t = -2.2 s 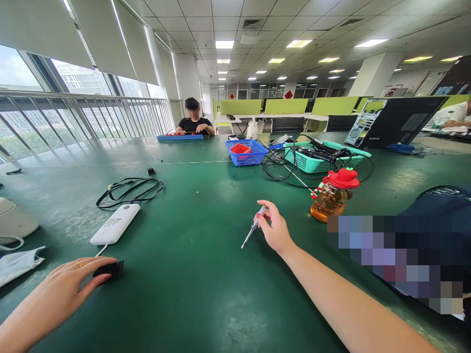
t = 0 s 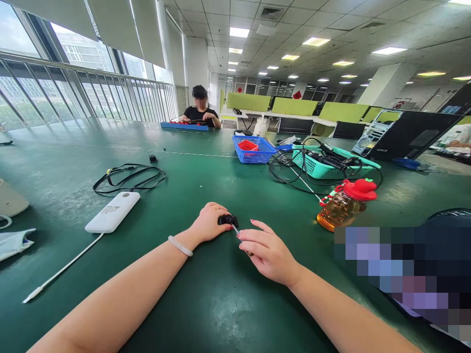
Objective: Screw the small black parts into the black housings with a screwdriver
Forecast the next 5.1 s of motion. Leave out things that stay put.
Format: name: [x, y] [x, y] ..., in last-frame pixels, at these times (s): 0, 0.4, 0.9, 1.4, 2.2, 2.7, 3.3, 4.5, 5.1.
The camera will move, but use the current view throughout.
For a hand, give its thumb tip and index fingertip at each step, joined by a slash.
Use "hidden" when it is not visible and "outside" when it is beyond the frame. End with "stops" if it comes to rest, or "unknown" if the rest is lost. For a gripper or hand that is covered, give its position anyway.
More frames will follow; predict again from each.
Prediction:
clear-handled screwdriver: [242, 241] [239, 242] [243, 240] [247, 235] [243, 241] [243, 244] [242, 243] [257, 223] [256, 233]
small black pronged part: hidden hidden hidden [230, 217] hidden hidden hidden [247, 213] [247, 213]
right hand: [250, 246]/[240, 250] [242, 251]/[237, 253] [248, 248]/[239, 250] [251, 240]/[244, 243] [251, 255]/[240, 258] [252, 257]/[242, 260] [249, 255]/[240, 258] [258, 222]/[257, 222] [255, 235]/[252, 232]

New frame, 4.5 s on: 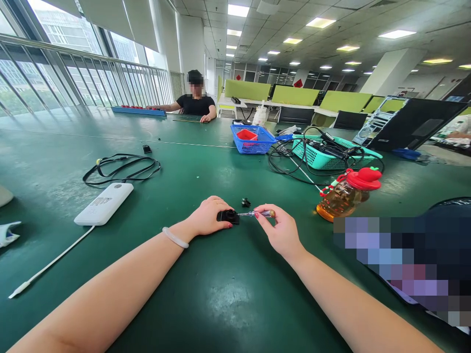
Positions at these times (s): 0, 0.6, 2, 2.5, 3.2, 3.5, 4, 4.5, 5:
clear-handled screwdriver: [256, 214] [254, 224] [266, 204] [260, 208] [262, 211] [259, 216] [256, 216] stops
black plastic housing: [227, 217] [228, 216] [223, 207] [214, 207] [201, 207] [198, 211] [146, 223] [79, 240] hidden
small black pronged part: [246, 203] [246, 203] [246, 203] [239, 209] hidden hidden hidden hidden hidden
black square insert: hidden hidden [230, 215] [227, 214] [226, 217] [224, 222] [128, 246] [104, 251] [104, 251]
left hand: [232, 226]/[234, 213] [233, 226]/[235, 211] [220, 208]/[226, 205] [231, 219]/[235, 212] [232, 222]/[234, 218] [230, 225]/[231, 221] [134, 251]/[140, 242] [78, 243]/[77, 227] [98, 249]/[105, 237]
right hand: [257, 212]/[256, 212] [253, 226]/[250, 222] [267, 205]/[265, 203] [263, 208]/[260, 206] [266, 208]/[262, 208] [261, 214]/[257, 213] [256, 218]/[252, 216] stops

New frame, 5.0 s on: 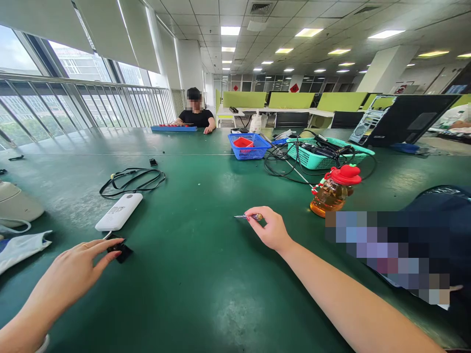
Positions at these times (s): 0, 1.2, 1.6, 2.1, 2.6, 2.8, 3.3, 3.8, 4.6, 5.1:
clear-handled screwdriver: [249, 217] [248, 216] [249, 216] [248, 217] [251, 215] [250, 213] [243, 222] [242, 225] [239, 229] [238, 229]
black plastic housing: hidden [115, 258] [117, 259] [124, 254] [235, 213] [234, 212] stops
left hand: [117, 249]/[122, 240] [119, 260]/[121, 246] [123, 259]/[129, 247] [129, 255]/[137, 245] [236, 216]/[238, 209] [236, 216]/[239, 202] [234, 216]/[232, 209] stops
right hand: [249, 217]/[245, 217] [249, 218]/[245, 218] [250, 218]/[245, 217] [249, 218]/[245, 218] [250, 217]/[246, 215] [249, 215]/[245, 213] [242, 228]/[237, 226] [241, 230]/[236, 229] [242, 234]/[231, 235] [240, 234]/[232, 237]

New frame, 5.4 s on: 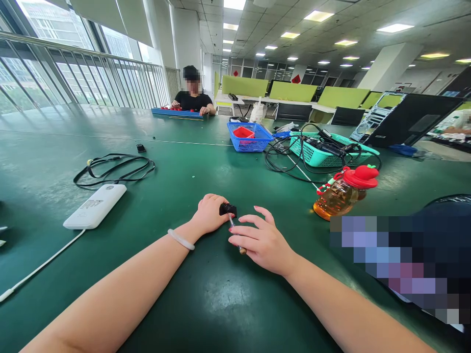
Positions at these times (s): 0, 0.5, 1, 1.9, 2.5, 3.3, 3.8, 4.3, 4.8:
clear-handled screwdriver: [236, 234] [235, 234] [239, 234] [242, 226] [257, 207] [260, 212] [262, 212] [265, 214] [267, 210]
black plastic housing: [228, 210] [227, 210] [228, 209] [227, 209] [228, 211] [236, 227] [236, 227] [236, 225] [234, 221]
small black pronged part: hidden hidden hidden hidden hidden hidden hidden [245, 236] [252, 245]
left hand: [231, 214]/[228, 206] [231, 214]/[228, 206] [231, 214]/[227, 206] [232, 214]/[228, 206] [234, 218]/[231, 208] [240, 241]/[242, 226] [240, 240]/[242, 225] [240, 237]/[240, 223] [240, 233]/[240, 215]
right hand: [238, 239]/[230, 243] [238, 243]/[229, 245] [241, 237]/[232, 239] [241, 231]/[236, 232] [261, 204]/[261, 202] [265, 201]/[265, 202] [268, 200]/[267, 201] [269, 200]/[267, 200] [276, 198]/[274, 196]

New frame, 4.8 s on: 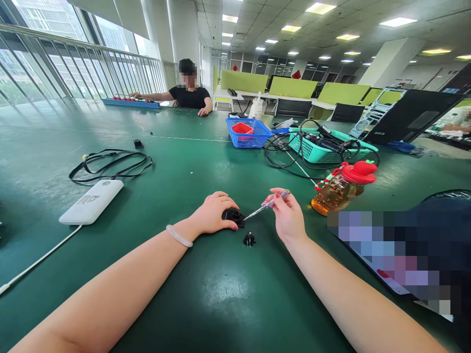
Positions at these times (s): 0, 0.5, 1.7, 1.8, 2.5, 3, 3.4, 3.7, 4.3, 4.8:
clear-handled screwdriver: [265, 206] [247, 230] [250, 226] [249, 225] [261, 207] [276, 198] [275, 213] [265, 215] [266, 210] [264, 211]
black plastic housing: [233, 217] [232, 216] [233, 217] [233, 217] [233, 216] [234, 203] [224, 204] [227, 204] hidden hidden
small black pronged part: [249, 239] [249, 239] [249, 239] [249, 239] [249, 239] [249, 239] [249, 239] [247, 237] [245, 230] hidden
left hand: [238, 229]/[238, 211] [237, 229]/[234, 213] [238, 228]/[235, 213] [238, 228]/[235, 213] [239, 226]/[234, 214] [237, 209]/[233, 199] [226, 208]/[218, 203] [226, 206]/[229, 198] [247, 235]/[248, 213] [241, 230]/[239, 221]
right hand: [275, 193]/[272, 191] [243, 232]/[236, 228] [247, 230]/[237, 224] [246, 229]/[237, 223] [262, 202]/[257, 203] [281, 194]/[278, 191] [277, 191]/[272, 197] [267, 195]/[262, 199] [274, 193]/[267, 195] [272, 193]/[265, 195]

